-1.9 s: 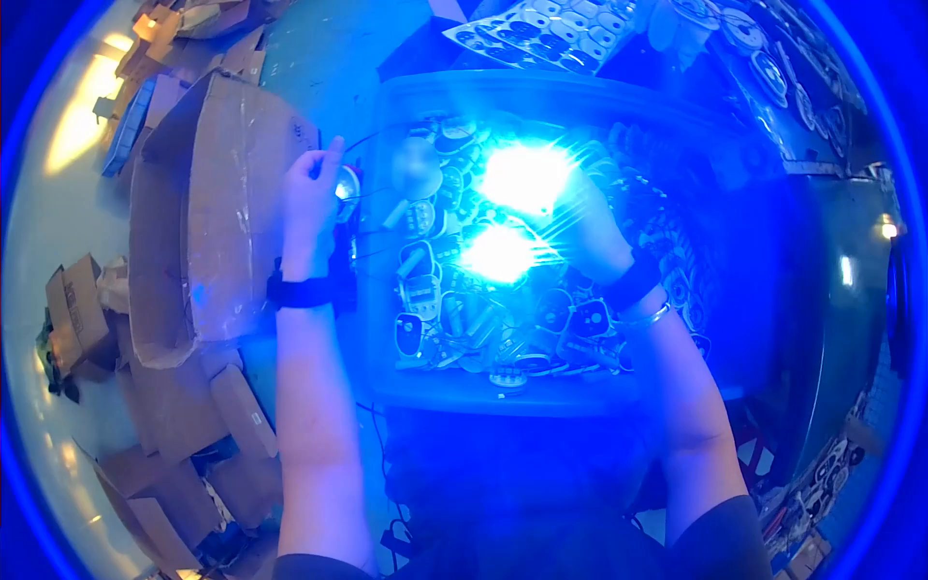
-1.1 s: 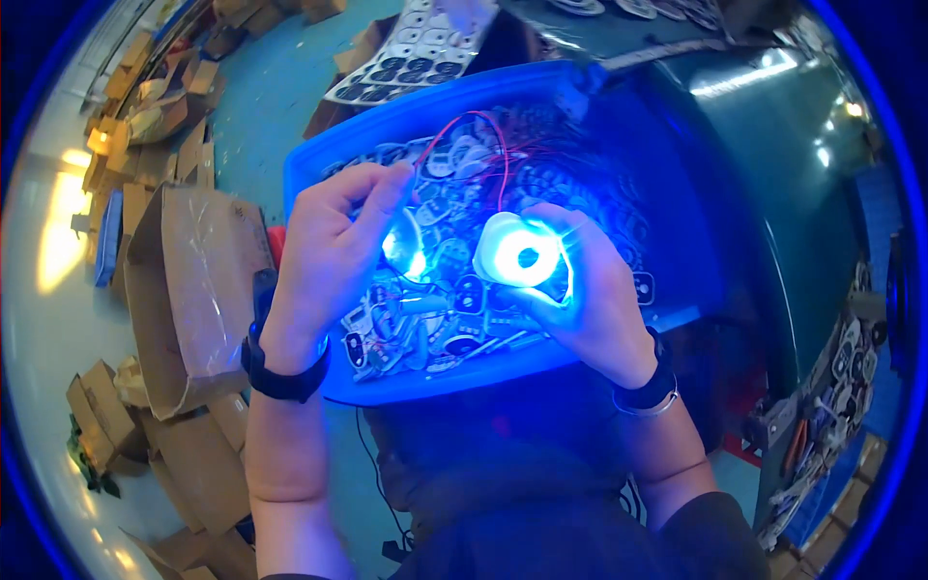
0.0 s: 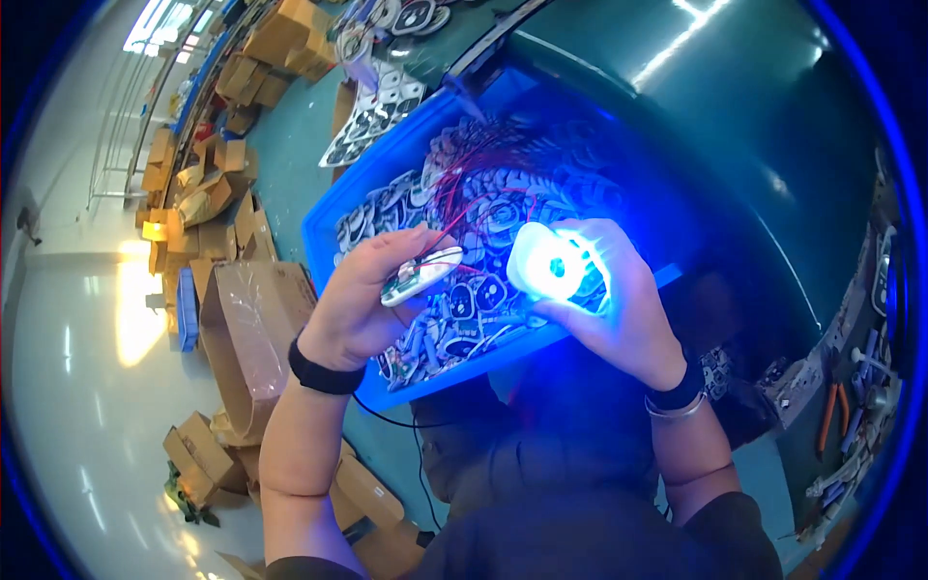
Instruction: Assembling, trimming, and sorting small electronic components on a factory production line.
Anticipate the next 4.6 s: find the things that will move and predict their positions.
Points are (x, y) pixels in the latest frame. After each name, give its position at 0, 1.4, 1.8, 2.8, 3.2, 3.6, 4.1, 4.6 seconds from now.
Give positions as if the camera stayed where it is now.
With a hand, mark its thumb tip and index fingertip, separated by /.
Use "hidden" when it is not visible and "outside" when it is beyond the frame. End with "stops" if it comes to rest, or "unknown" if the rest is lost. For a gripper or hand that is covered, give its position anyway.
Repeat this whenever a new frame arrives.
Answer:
white control panel with green circuit board: (422, 274) (453, 335) (450, 317) (462, 322) (459, 320) (458, 314) (461, 321) (458, 330)
white LED ring light with wires: (552, 265) (509, 273) stops
left hand: (407, 231)/(439, 243) (427, 349)/(419, 313) (433, 325)/(441, 310) (454, 334)/(449, 311) (447, 328)/(447, 308) (452, 329)/(449, 309) (446, 325)/(439, 301) (442, 335)/(435, 308)
right hand: (547, 307)/(566, 239) (528, 358)/(525, 341) (583, 423)/(590, 404) (788, 473)/(802, 458) unknown

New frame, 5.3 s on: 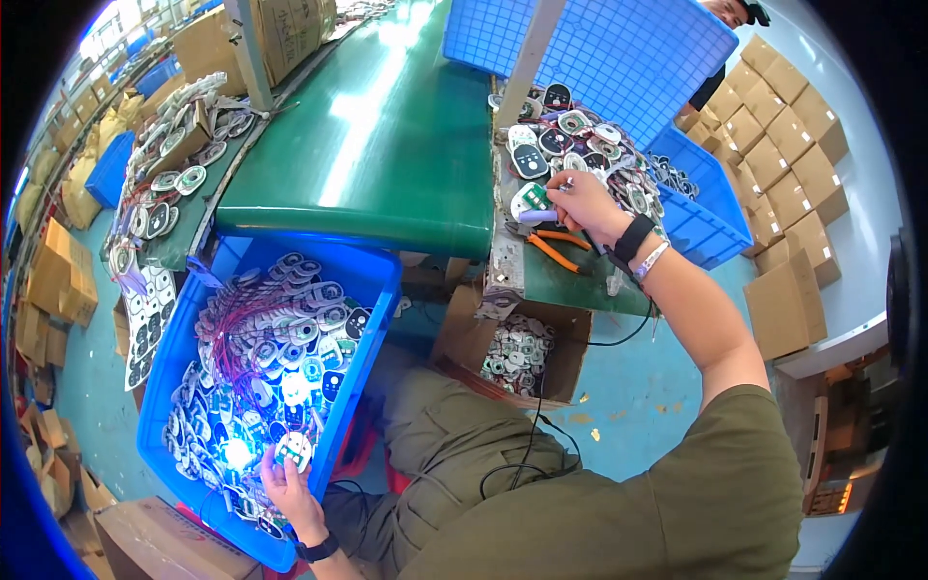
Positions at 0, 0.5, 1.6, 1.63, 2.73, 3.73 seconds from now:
orange-handled pliers: (548, 244) (548, 244) (544, 242) (539, 249) (331, 460) (323, 460)
right hand: (550, 196)/(549, 194) (561, 202)/(559, 198) (570, 248)/(552, 257) (568, 252)/(545, 262) (337, 449)/(354, 471) (328, 447)/(355, 469)

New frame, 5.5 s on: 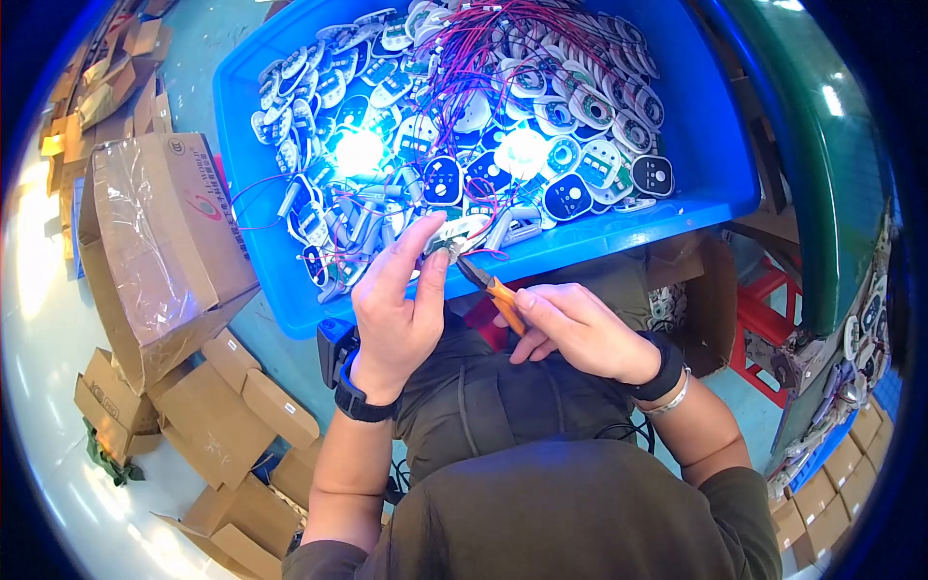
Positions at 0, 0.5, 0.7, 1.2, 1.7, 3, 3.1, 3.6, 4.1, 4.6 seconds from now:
orange-handled pliers: (500, 294) (498, 295) (499, 294) (497, 294) (528, 292) (507, 280) (505, 280) (506, 280) (510, 281) (516, 283)
left hand: (440, 255)/(436, 218) (441, 254)/(437, 219) (442, 252)/(438, 218) (439, 250)/(435, 217) (425, 250)/(412, 214) (432, 251)/(421, 215) (438, 252)/(427, 216) (437, 252)/(429, 218) (440, 254)/(443, 220) (451, 259)/(453, 225)
right hand: (522, 293)/(505, 321) (519, 294)/(505, 323) (517, 294)/(504, 323) (516, 297)/(503, 324) (551, 310)/(533, 315) (524, 287)/(511, 311) (520, 288)/(509, 312) (522, 286)/(510, 313) (528, 280)/(516, 322) (529, 281)/(525, 319)

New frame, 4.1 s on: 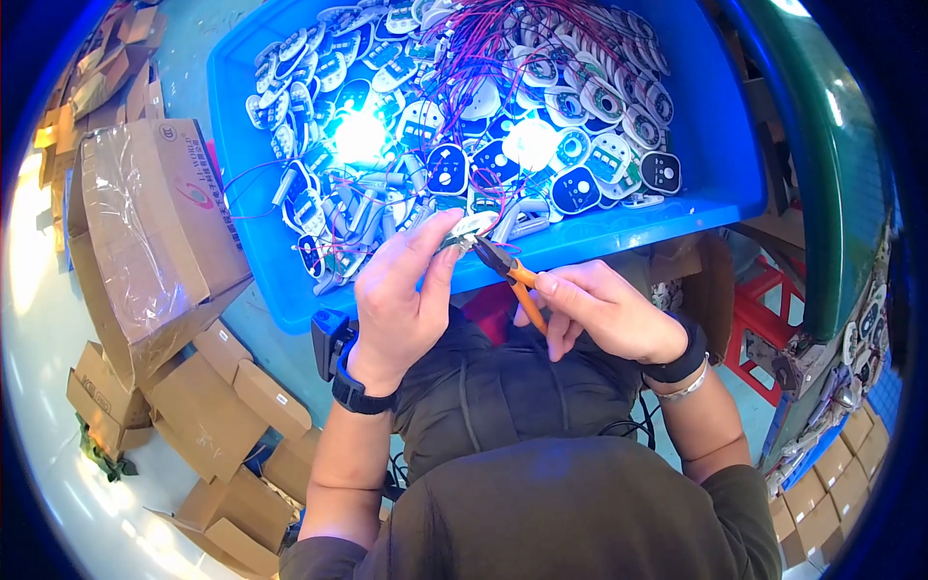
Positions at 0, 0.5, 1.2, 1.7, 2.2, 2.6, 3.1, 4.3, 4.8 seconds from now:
white control panel with green circuit board: (470, 229) (480, 229) (465, 232) (409, 236) (427, 262) (428, 268) (433, 268) (394, 245) (421, 252)
orange-handled pliers: (521, 277) (526, 278) (512, 279) (598, 268) (517, 145) (574, 138) (619, 135) stops
left hand: (449, 247)/(454, 211) (460, 253)/(465, 217) (445, 259)/(447, 235) (387, 256)/(366, 219) (412, 283)/(399, 248) (412, 290)/(403, 256) (421, 284)/(410, 253) (373, 257)/(359, 224) (399, 267)/(383, 236)
right hand: (542, 277)/(525, 319) (541, 278)/(533, 316) (525, 295)/(527, 291) (611, 296)/(616, 294) (536, 176)/(549, 161) (613, 136)/(622, 126) (416, 128)/(428, 118) (707, 373)/(707, 370) (679, 354)/(679, 347)

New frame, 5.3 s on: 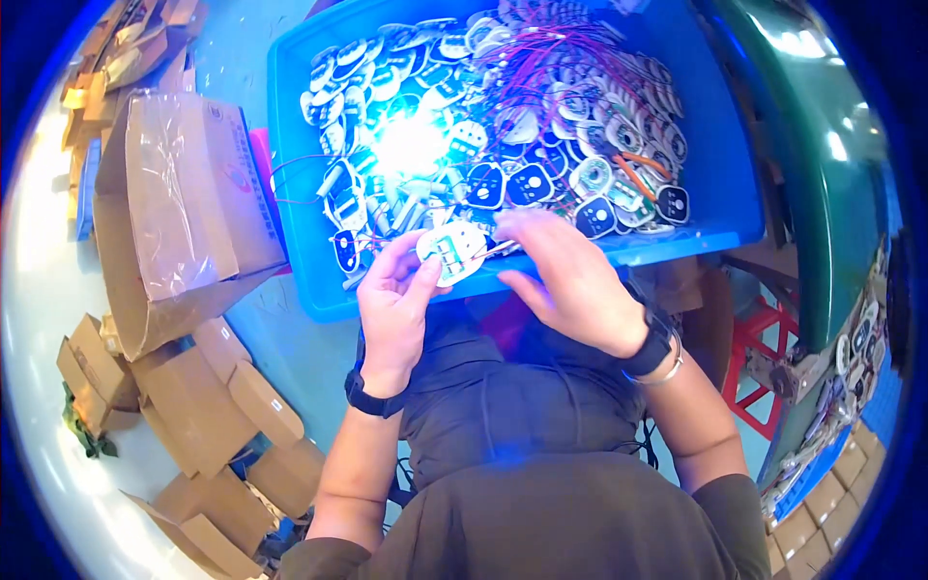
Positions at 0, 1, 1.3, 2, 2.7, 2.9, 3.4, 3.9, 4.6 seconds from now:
white control panel with green circuit board: (451, 252) (472, 255) (471, 275) (465, 305) (413, 263) (435, 241) (436, 262) stops
purple battery with wire lead: hidden (538, 329) (542, 343) (515, 304) (485, 261) hidden hidden hidden hidden
left hand: (430, 259)/(418, 231) (433, 264)/(433, 221) (433, 253)/(445, 275) (412, 281)/(437, 284) (374, 258)/(365, 200) (405, 239)/(398, 199) (413, 248)/(410, 227) (269, 188)/(253, 176) (276, 183)/(272, 198)
right hand: (512, 273)/(507, 234) (520, 257)/(518, 273) (519, 258)/(524, 293) (511, 317)/(524, 311) (565, 261)/(574, 218) (590, 188)/(589, 160) (561, 134)/(536, 116) (580, 167)/(563, 141) (581, 186)/(574, 169)

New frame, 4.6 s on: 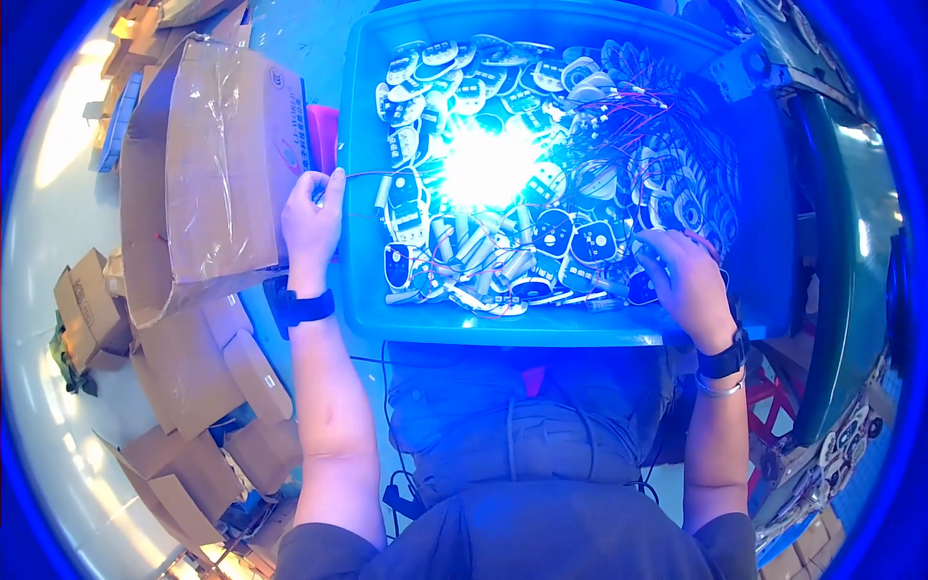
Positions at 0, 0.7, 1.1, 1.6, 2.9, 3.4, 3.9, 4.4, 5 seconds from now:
white LED ring light with wires: (486, 167) (625, 247) (717, 321) (880, 348) stops
white control panel with green circuit board: hidden hidden (827, 460) (827, 460) (824, 457) (801, 454) (763, 444) (760, 487) (741, 471)
purple battery with wire lead: hidden hidden (803, 489) (803, 489) (803, 489) (803, 489) (776, 519) (720, 509) (699, 505)
white control panel with green circuit board: (319, 190) (358, 150) (853, 405) hidden (885, 225) (885, 225) (885, 225) (885, 225) hidden
purple battery with wire lead: hidden (496, 230) (838, 433) (886, 300) (886, 300) (886, 300) (886, 300) (886, 300) hidden
left hand: (338, 173)/(328, 186) (487, 130)/(425, 152) unknown
right hand: (649, 258)/(646, 239) (594, 290)/(616, 216) (747, 357)/(775, 328) (848, 428)/(860, 431) (771, 528)/(776, 526) (783, 511)/(795, 510) (789, 531)/(795, 523) (762, 506)/(766, 502) (741, 492)/(743, 478)

